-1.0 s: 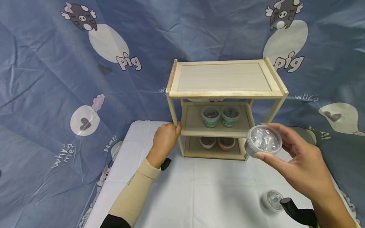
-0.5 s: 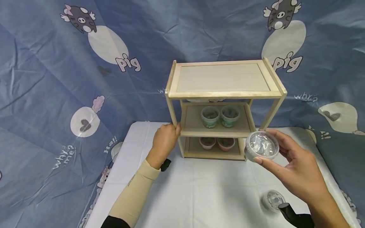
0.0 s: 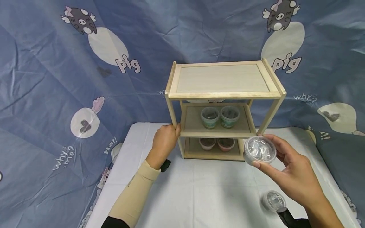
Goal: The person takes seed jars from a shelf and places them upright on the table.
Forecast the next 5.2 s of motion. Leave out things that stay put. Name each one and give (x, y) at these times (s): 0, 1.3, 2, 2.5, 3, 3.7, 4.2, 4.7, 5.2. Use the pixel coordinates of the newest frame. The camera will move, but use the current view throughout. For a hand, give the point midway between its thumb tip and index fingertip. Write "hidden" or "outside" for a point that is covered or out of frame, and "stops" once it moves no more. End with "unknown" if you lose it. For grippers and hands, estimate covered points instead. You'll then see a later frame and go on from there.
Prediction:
clear plastic seed jar with foil seal: (259, 151) (251, 170) (250, 175) (247, 181) (248, 185) (251, 194) (250, 196) stops
right hand: (255, 149) (245, 167) (245, 172) (241, 177) (242, 182) (244, 190) (244, 194) stops

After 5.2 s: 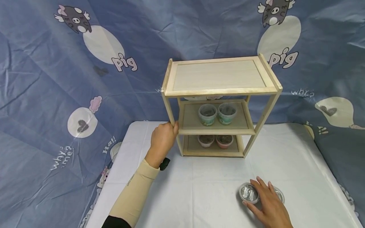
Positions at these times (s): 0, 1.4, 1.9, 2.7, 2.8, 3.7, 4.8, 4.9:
right hand: (243, 193) (243, 184) (243, 170) (242, 143) (241, 141) (232, 120) (223, 108) (222, 107)

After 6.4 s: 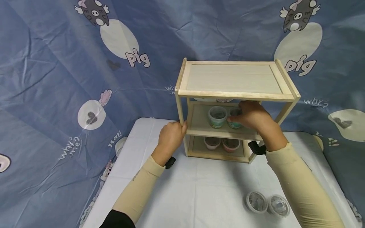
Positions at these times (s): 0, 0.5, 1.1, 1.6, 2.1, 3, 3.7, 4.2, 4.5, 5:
seed jar with green label: (237, 118) (239, 116) (241, 117) (244, 127) (244, 138) (244, 160) (238, 180) (237, 184) (237, 188) (235, 192)
right hand: (229, 113) (231, 111) (233, 112) (237, 126) (237, 135) (235, 159) (230, 177) (229, 182) (229, 188) (227, 191)

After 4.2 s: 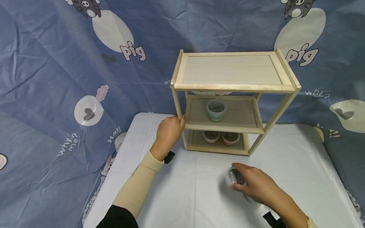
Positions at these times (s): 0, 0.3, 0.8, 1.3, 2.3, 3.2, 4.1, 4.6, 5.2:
seed jar with green label: (236, 178) (235, 182) (233, 186) (232, 188) stops
right hand: (227, 176) (227, 182) (226, 185) (224, 189) (225, 190) (226, 192) (238, 155) (233, 133) (222, 115)

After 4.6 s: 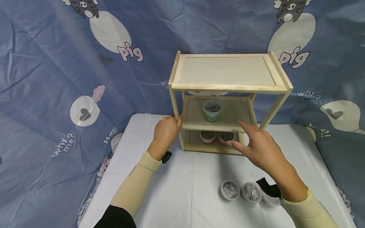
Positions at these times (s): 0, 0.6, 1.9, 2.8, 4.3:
seed jar with green label: (212, 110) (212, 110) (212, 110) (215, 110) (219, 129)
right hand: (229, 132) (218, 114) (205, 106) (207, 106) (213, 127)

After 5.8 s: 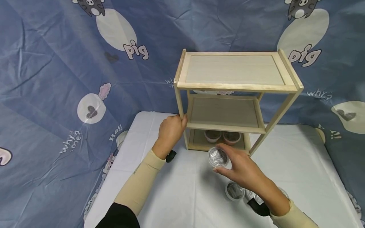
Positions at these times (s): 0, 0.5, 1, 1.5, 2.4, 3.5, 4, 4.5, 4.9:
seed jar with green label: (218, 158) (218, 163) (217, 171) (214, 178) (213, 183) (215, 186) (217, 188) stops
right hand: (211, 157) (212, 162) (210, 170) (208, 177) (207, 183) (209, 187) (211, 189) stops

